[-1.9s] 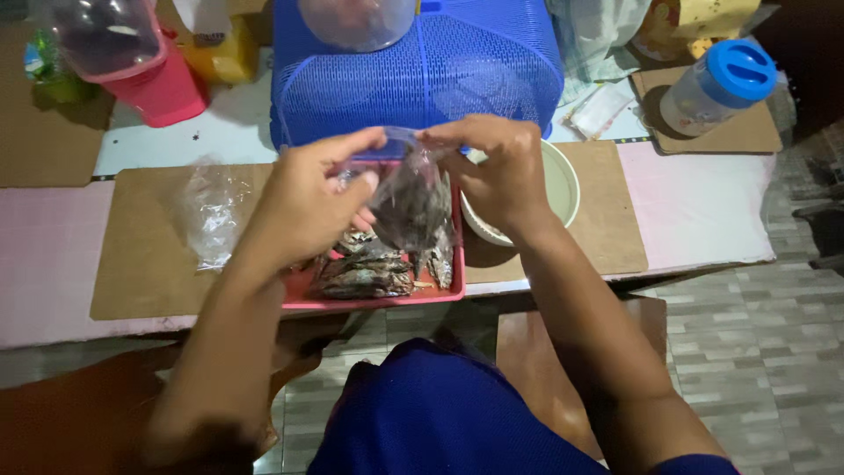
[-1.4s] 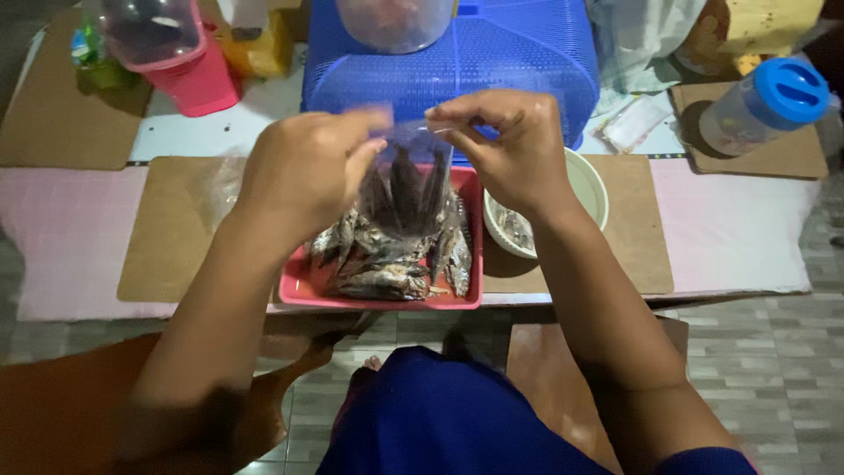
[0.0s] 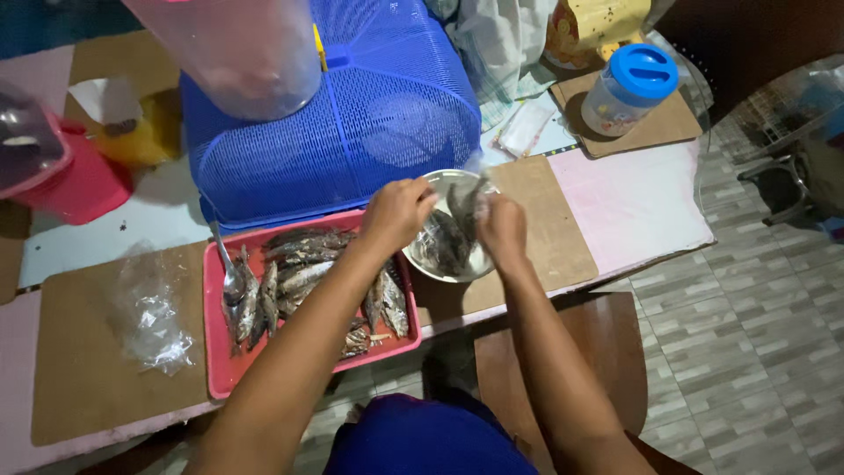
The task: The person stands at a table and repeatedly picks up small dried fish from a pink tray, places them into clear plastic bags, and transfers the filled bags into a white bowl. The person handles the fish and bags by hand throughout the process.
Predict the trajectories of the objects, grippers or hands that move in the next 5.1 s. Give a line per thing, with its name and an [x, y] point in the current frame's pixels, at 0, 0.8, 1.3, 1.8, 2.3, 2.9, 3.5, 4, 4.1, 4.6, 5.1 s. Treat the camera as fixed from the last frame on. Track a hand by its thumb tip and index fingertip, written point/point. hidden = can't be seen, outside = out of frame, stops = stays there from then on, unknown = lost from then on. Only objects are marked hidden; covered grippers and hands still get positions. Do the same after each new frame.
clear plastic bag of dried fish: [440, 236] [448, 220] [416, 207] stops
clear plastic bag of dried fish: [466, 211] [492, 206] [460, 230] hidden hidden hidden hidden hidden hidden hidden hidden
clear plastic bag: [154, 314] [154, 314] [154, 314] [154, 314] [154, 314] [81, 322] [43, 357] [210, 321] [236, 322] [289, 295] [292, 329]
left hand: [435, 199]/[428, 193] [433, 177]/[434, 181] [386, 213]/[374, 176] [218, 327]/[209, 317] [140, 333]/[142, 329] [66, 321]/[60, 315] outside/[2, 302] [146, 268]/[156, 288] [183, 256]/[187, 280] [276, 281]/[271, 277] [244, 312]/[250, 308]
right hand: [482, 201]/[480, 203] [505, 185]/[503, 205] [404, 226]/[418, 190] [311, 268]/[312, 250] [208, 330]/[198, 321] [161, 343]/[159, 318] [66, 302]/[65, 279] [218, 244]/[247, 267] [227, 263]/[238, 261] [295, 259]/[299, 264] [296, 305]/[295, 309]

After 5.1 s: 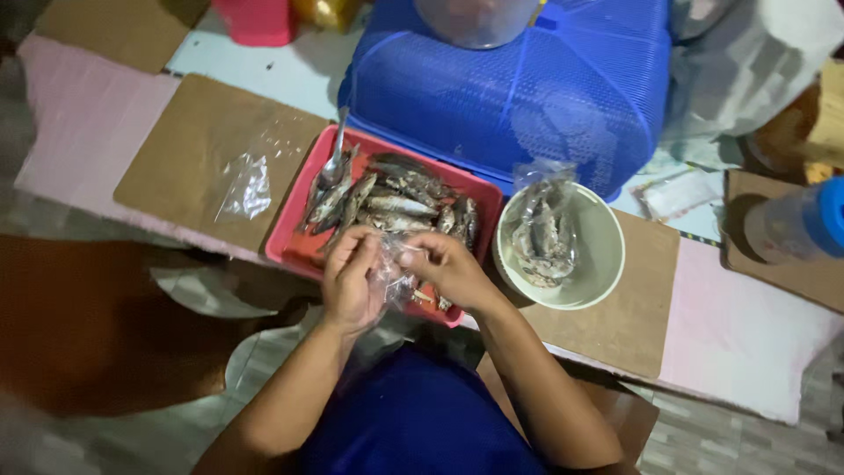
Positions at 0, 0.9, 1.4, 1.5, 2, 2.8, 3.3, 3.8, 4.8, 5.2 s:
clear plastic bag: [393, 270] [395, 251] [368, 291] [375, 268] [371, 216] [345, 225] [326, 215] [319, 213] [390, 207] [401, 207]
small dried fish: hidden hidden hidden hidden [430, 226] [430, 226] [431, 217] [431, 222] [396, 241] [412, 219]
left hand: [367, 233]/[372, 233] [356, 229]/[379, 238] [338, 319]/[321, 294] [350, 309]/[331, 274] [361, 224]/[357, 206] [312, 219]/[326, 211] [295, 208]/[303, 190] [285, 211]/[291, 193] [365, 188]/[373, 175] [373, 209]/[392, 187]
right hand: [409, 253]/[403, 254] [428, 223]/[416, 223] [384, 315]/[384, 284] [392, 298]/[387, 274] [380, 239]/[381, 230] [451, 258]/[462, 248] [439, 243]/[468, 232] [449, 245]/[473, 237] [430, 218]/[437, 206] [438, 209]/[424, 208]

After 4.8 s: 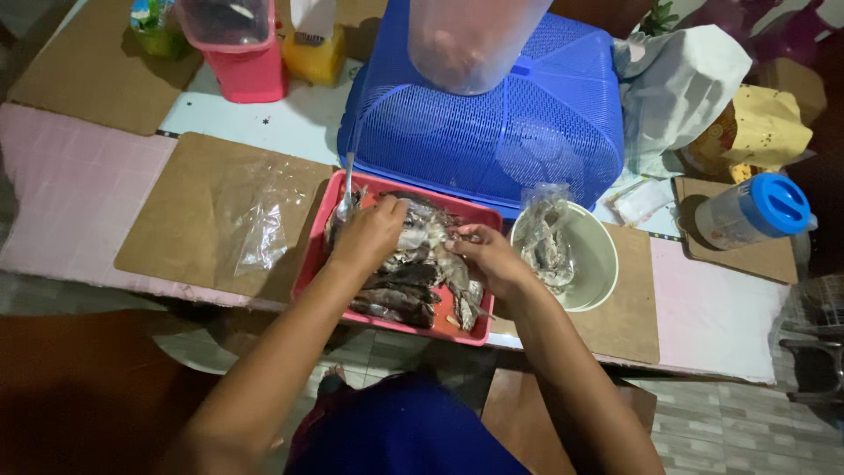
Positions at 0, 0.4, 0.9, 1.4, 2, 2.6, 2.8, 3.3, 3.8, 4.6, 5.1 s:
clear plastic bag: [411, 237] [426, 236] [421, 251] [398, 221] [316, 226] [303, 235] [304, 235] [309, 240] [341, 234] [428, 247] [415, 242]
small dried fish: [451, 264] [450, 245] [430, 257] hidden hidden hidden hidden hidden hidden hidden hidden
small dark dried fish: hidden hidden hidden hidden [367, 247] [354, 247] [351, 247] [349, 246] [443, 200] [452, 217] [420, 239]
left hand: [391, 220]/[398, 208] [402, 239]/[419, 218] [405, 260]/[414, 222] [357, 220]/[377, 184] [284, 220]/[291, 186] [275, 239]/[281, 205] [276, 241]/[282, 206] [284, 243]/[286, 211] [319, 237]/[327, 203] [414, 237]/[417, 197] [390, 240]/[401, 204]
right hand: [451, 244]/[455, 233] [451, 236]/[438, 236] [447, 230]/[442, 237] [442, 211]/[438, 206] [390, 243]/[379, 234] [378, 248]/[371, 242] [374, 248]/[372, 243] [374, 261]/[364, 245] [435, 214]/[438, 208] [441, 227]/[443, 215] [435, 234]/[432, 214]

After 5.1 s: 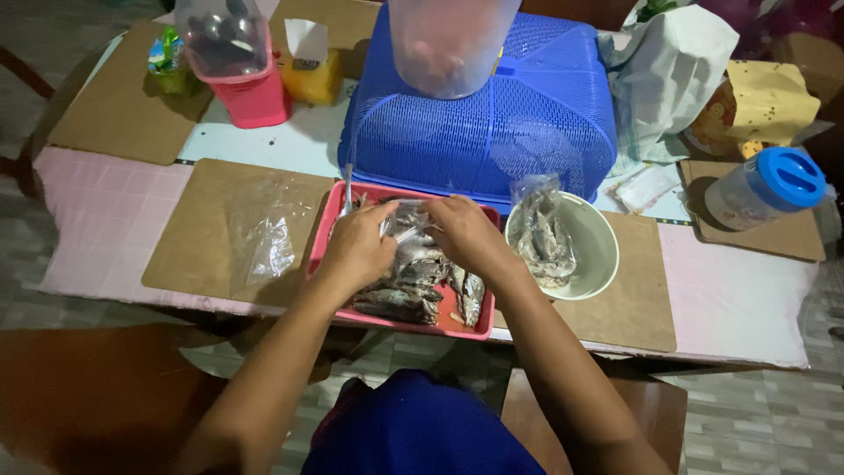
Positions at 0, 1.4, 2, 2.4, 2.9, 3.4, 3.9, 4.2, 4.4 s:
clear plastic bag: [410, 237] [337, 235] [331, 231] [332, 231] [347, 232] [389, 236] [411, 238] stops
small dried fish: hidden [409, 263] [408, 256] [406, 255] [424, 213] [419, 224] [414, 238] stops
left hand: [386, 237]/[394, 202] [305, 242]/[309, 209] [301, 242]/[304, 208] [308, 240]/[313, 205] [323, 240]/[331, 208] [366, 246]/[375, 204] [395, 254]/[407, 213] [394, 248]/[400, 211] [388, 243]/[395, 205]
right hand: [429, 228]/[424, 209] [414, 248]/[426, 244] [416, 256]/[437, 239] [413, 259]/[417, 247] [441, 227]/[447, 214] [427, 226]/[438, 223] [408, 250]/[434, 240] [428, 243]/[432, 230] [441, 229]/[429, 213]

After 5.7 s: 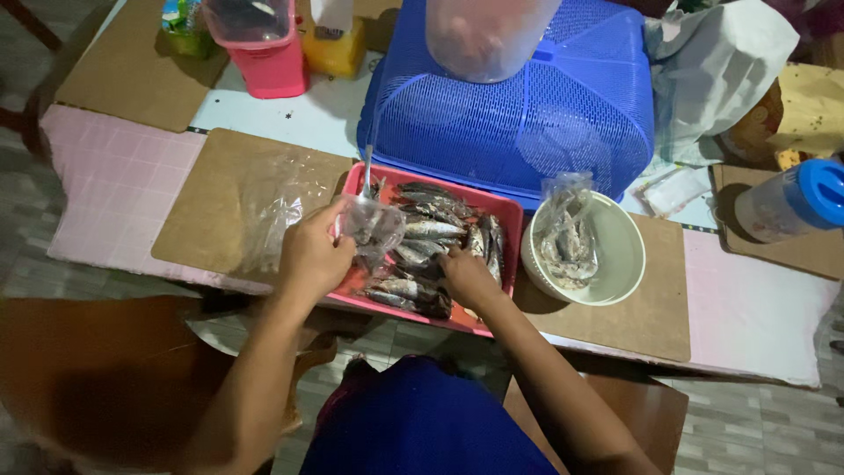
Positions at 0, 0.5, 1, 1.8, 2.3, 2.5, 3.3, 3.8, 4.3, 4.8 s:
clear plastic bag: [372, 231] [391, 233] [420, 233] [424, 237] [494, 260] [549, 262] [587, 241] [568, 225] stops
small silvery dried fish: [425, 264] [503, 212] [455, 201] [422, 239] hidden hidden hidden hidden hidden hidden
left hand: [345, 236]/[346, 194] [365, 243]/[372, 202] [406, 232]/[410, 191] [396, 241]/[405, 201] [471, 249]/[468, 213] [513, 237]/[528, 217] [576, 195]/[585, 191] [423, 255]/[426, 232] [259, 227]/[260, 229] [296, 194]/[300, 198]
right hand: [445, 284]/[446, 266] [485, 237]/[484, 228] [430, 220]/[432, 209] [440, 228]/[439, 198] [511, 226]/[521, 206] [598, 218]/[616, 202] [598, 266]/[605, 253] [497, 271]/[503, 256] [400, 276]/[399, 262] [406, 265]/[407, 247]

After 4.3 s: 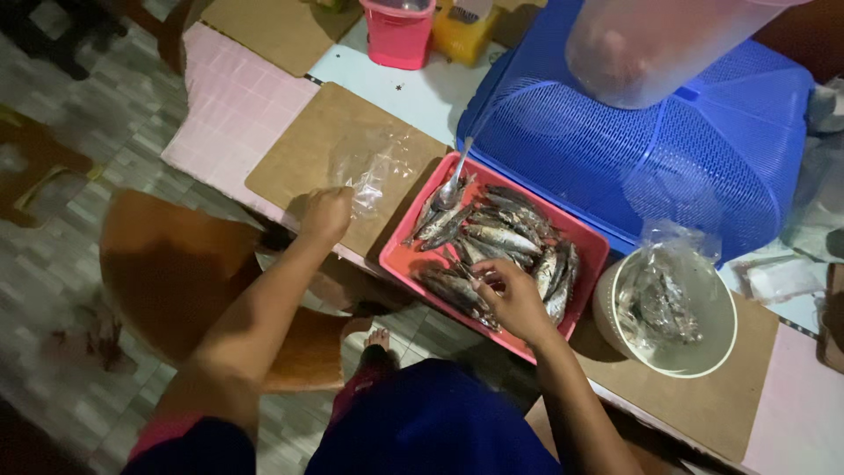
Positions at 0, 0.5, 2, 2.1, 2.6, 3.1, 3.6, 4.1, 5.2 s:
clear plastic bag: [368, 172] [388, 191] [547, 279] [551, 288] [522, 275] [509, 275] [497, 280] [480, 282] [492, 281]
left hand: [347, 198]/[347, 199] [401, 180]/[403, 184] [551, 251]/[524, 256] [556, 255]/[537, 260] [546, 230]/[516, 244] [519, 238]/[520, 234] [490, 218]/[490, 225] [481, 238]/[485, 247] [489, 260]/[473, 287]
right hand: [474, 284]/[476, 269] [486, 276]/[491, 258] [586, 277]/[606, 255] [568, 290]/[593, 261] [557, 264]/[565, 243] [552, 246]/[545, 247] [541, 264]/[537, 251] [538, 266]/[521, 259] [524, 272]/[529, 283]

